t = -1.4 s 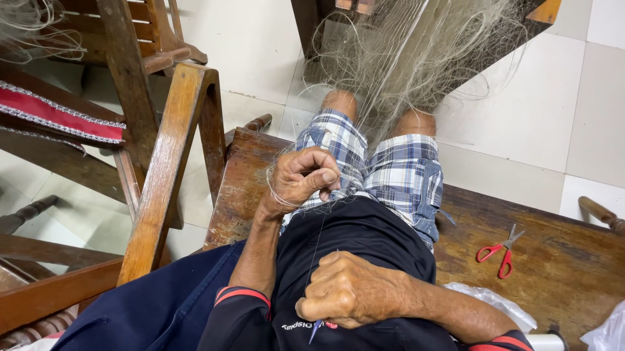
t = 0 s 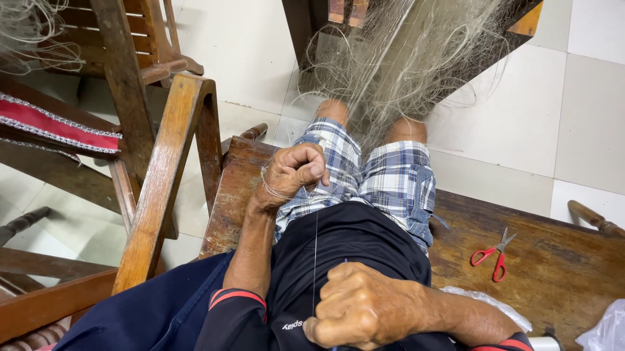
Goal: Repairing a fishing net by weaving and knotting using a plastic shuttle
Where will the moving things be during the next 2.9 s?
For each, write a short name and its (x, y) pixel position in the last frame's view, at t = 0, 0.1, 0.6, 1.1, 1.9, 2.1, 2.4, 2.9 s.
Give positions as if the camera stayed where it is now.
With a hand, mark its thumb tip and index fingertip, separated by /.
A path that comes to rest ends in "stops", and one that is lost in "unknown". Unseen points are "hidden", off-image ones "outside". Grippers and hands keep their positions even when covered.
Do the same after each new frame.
blue plastic netting shuttle: (338, 322) (342, 321) (344, 330) (353, 328) (435, 302) (480, 285) (533, 262) hidden
translucent nylon fishing net: (405, 59) (404, 57) (413, 59) (418, 57) (421, 51) (420, 51) (418, 52) (412, 53)
left hand: (323, 165)/(319, 174) (322, 164)/(319, 174) (323, 159)/(322, 171) (334, 165)/(328, 174) (371, 182)/(359, 190) (377, 183)/(366, 190) (374, 178)/(365, 186) (375, 176)/(365, 185)
right hand: (319, 330)/(315, 330) (320, 332)/(323, 331) (331, 316)/(327, 323) (343, 322)/(332, 314) (408, 286)/(395, 281) (447, 271)/(439, 268) (505, 245)/(498, 245) (502, 216)/(497, 215)

